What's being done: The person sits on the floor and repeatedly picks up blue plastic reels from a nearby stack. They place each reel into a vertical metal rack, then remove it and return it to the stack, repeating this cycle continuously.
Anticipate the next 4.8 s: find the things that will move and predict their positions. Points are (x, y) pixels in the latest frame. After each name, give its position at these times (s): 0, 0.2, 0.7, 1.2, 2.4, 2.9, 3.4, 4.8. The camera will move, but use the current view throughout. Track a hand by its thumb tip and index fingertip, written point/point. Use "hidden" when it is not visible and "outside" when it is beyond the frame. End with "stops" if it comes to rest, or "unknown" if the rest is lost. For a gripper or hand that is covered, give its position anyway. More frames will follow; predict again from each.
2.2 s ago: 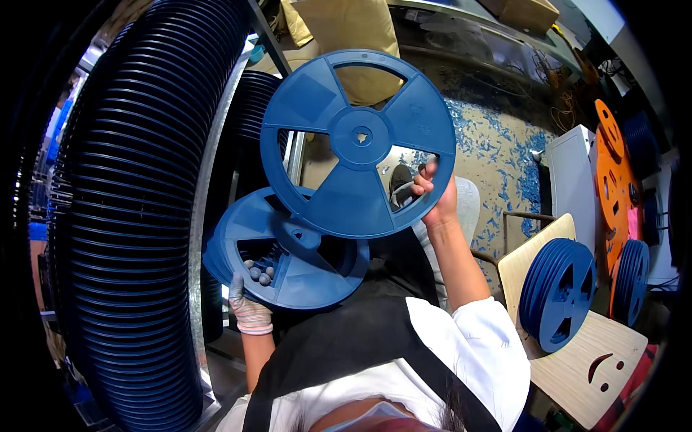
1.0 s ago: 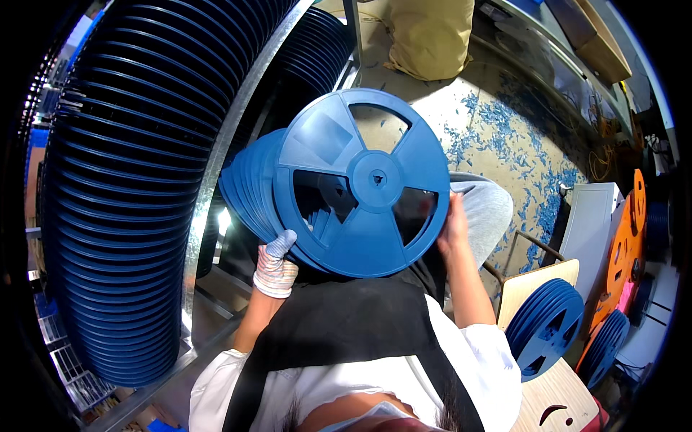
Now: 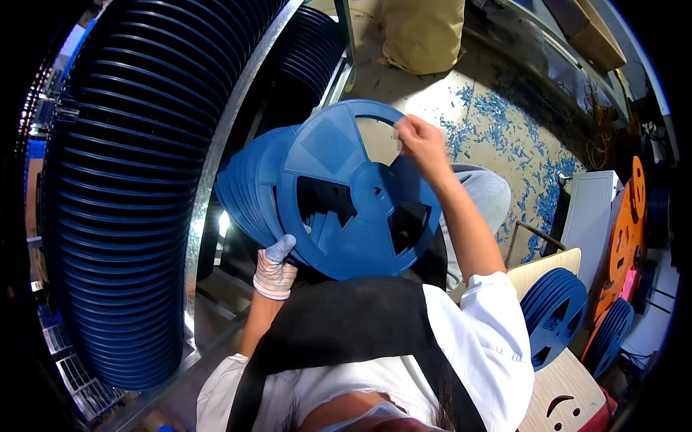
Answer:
left hand: (292, 238)/(292, 230) (291, 236)/(294, 224) (285, 230)/(288, 216) (278, 227)/(280, 204) (269, 222)/(276, 205) (271, 240)/(273, 218) (268, 233)/(271, 213) (243, 223)/(264, 209)
right hand: (397, 125)/(397, 135) (470, 163)/(464, 163) (463, 198)/(442, 198) (389, 222)/(403, 194) (354, 114)/(354, 120) (281, 74)/(284, 74) (326, 103)/(333, 94) (505, 195)/(497, 190)

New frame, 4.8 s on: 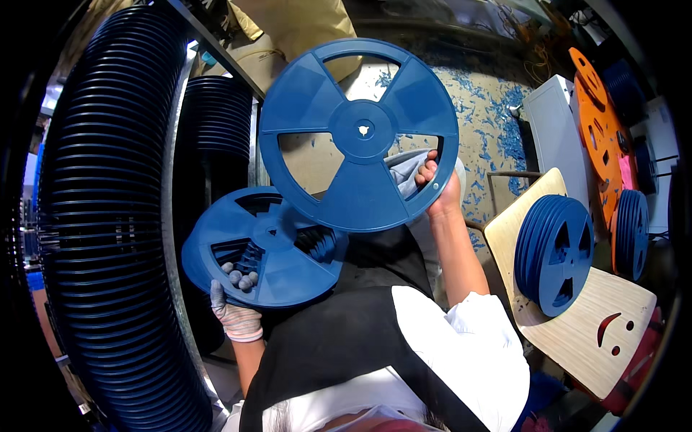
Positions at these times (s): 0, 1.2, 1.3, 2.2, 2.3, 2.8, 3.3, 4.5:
left hand: (213, 281)/(227, 264) (215, 285)/(227, 272) (216, 284)/(228, 273) (219, 293)/(230, 281) (218, 291)/(230, 280) (220, 293)/(234, 285) (219, 289)/(232, 280) (216, 263)/(235, 254)
right hand: (442, 154)/(432, 154) (375, 179)/(373, 165) (375, 178)/(372, 164) (336, 113)/(322, 129) (288, 120)/(287, 132) (213, 148)/(211, 145) (265, 164)/(259, 146) (422, 161)/(414, 164)

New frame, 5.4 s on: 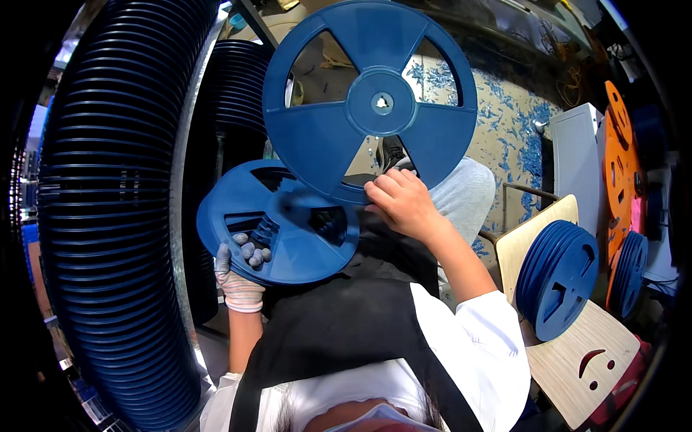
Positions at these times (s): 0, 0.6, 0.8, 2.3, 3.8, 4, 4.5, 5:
left hand: (221, 245)/(241, 237) (220, 249)/(239, 242) (225, 246)/(243, 238) (319, 283)/(317, 266) (211, 184)/(238, 169) (211, 194)/(235, 178) (205, 207)/(231, 192) (216, 234)/(237, 223)
right hand: (374, 206)/(372, 191) (376, 186)/(374, 171) (371, 179)/(370, 161) (220, 127)/(222, 124) (378, 237)/(368, 214) (380, 240)/(370, 218) (382, 257)/(380, 228) (458, 169)/(451, 168)

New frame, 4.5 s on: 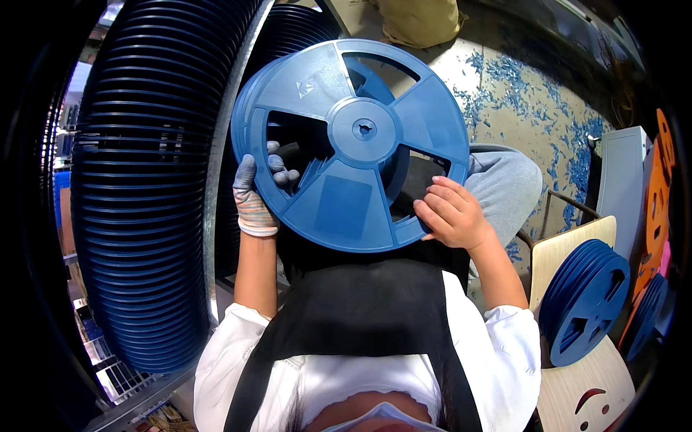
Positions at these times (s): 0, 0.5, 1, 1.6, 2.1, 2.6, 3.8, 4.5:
left hand: (244, 156)/(273, 145) (252, 184)/(275, 176) (250, 195)/(273, 185) (256, 194)/(275, 187) (329, 228)/(332, 219) (300, 256)/(307, 235) (280, 166)/(298, 159) (292, 186)/(307, 174)
right hand: (418, 234)/(421, 204) (508, 161)/(501, 158) (504, 147)/(496, 145) (492, 114)/(465, 115) (357, 85)/(357, 96) (302, 78)/(305, 80) (427, 158)/(432, 143) (427, 211)/(419, 188)

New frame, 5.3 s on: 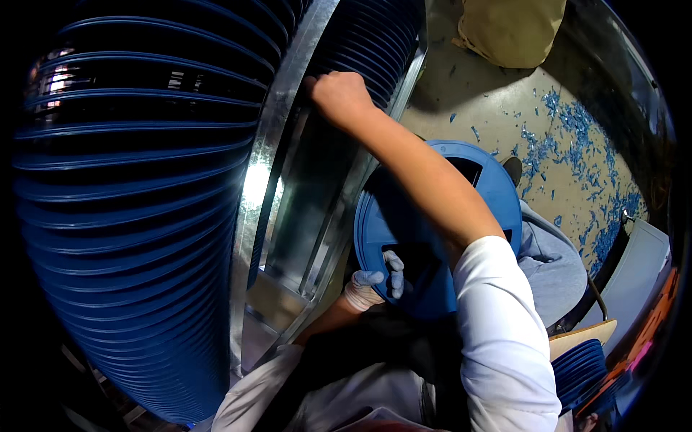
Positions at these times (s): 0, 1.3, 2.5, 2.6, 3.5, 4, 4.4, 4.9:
left hand: (377, 278)/(395, 262) (385, 278)/(408, 263) (469, 272)/(488, 264) (470, 273)/(489, 264) (491, 251)/(500, 245) (483, 252)/(496, 249) (478, 254)/(494, 253) (480, 248)/(497, 248)
right hand: (320, 97)/(319, 88) (325, 125)/(338, 120) (516, 81)/(529, 94) (516, 83)/(537, 93) (481, 176)/(479, 162) (340, 143)/(332, 131) (323, 116)/(296, 103) (344, 133)/(340, 111)

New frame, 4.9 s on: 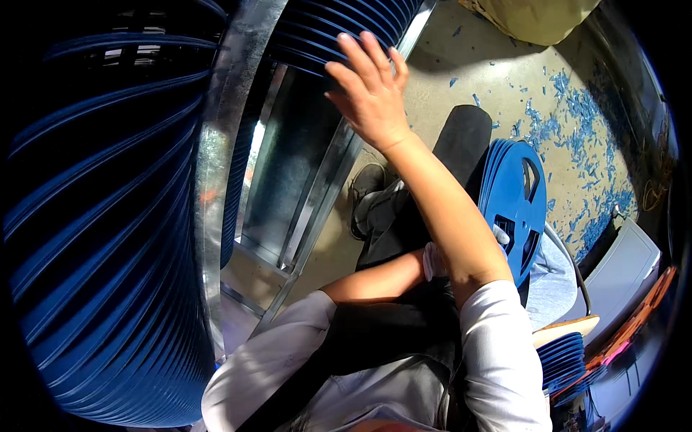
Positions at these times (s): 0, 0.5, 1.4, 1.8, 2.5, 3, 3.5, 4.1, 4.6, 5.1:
left hand: (484, 241)/(501, 243) (481, 245)/(498, 244) (488, 251)/(503, 248) (485, 244)/(497, 238) (494, 262)/(511, 252) (463, 281)/(470, 240) (426, 280)/(441, 255) (423, 244)/(430, 216) (397, 231)/(398, 205) (413, 204)/(410, 186)
right hand: (336, 94)/(334, 67) (328, 82)/(329, 75) (327, 58)/(332, 57) (389, 70)/(402, 63) (566, 316)/(568, 322) (464, 309)/(481, 305) (572, 381)/(576, 373) (585, 341)/(588, 334) (646, 117)/(647, 115) unknown

